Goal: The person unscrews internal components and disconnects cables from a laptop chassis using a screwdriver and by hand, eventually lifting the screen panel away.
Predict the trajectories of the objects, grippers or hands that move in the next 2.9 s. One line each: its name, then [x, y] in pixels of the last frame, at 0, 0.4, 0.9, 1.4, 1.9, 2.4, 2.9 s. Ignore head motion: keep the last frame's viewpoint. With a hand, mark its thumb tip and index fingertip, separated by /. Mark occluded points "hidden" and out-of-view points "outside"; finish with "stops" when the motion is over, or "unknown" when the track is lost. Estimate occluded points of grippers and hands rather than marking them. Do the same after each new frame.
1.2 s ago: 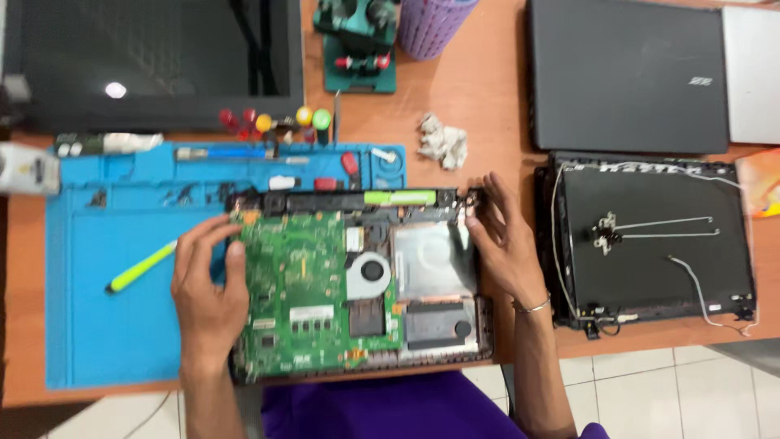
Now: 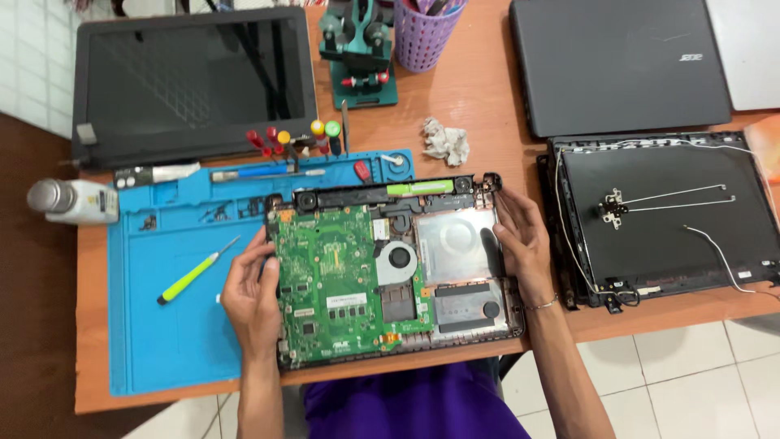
crumpled white tissue: [445, 143] [445, 143] [421, 129] [373, 128] [354, 126] stops
right hand: [495, 231]/[506, 192] [489, 192]/[490, 174] [442, 149]/[447, 139] [385, 140]/[376, 112] [425, 153]/[422, 116] [508, 213]/[511, 180] [493, 225]/[506, 182]

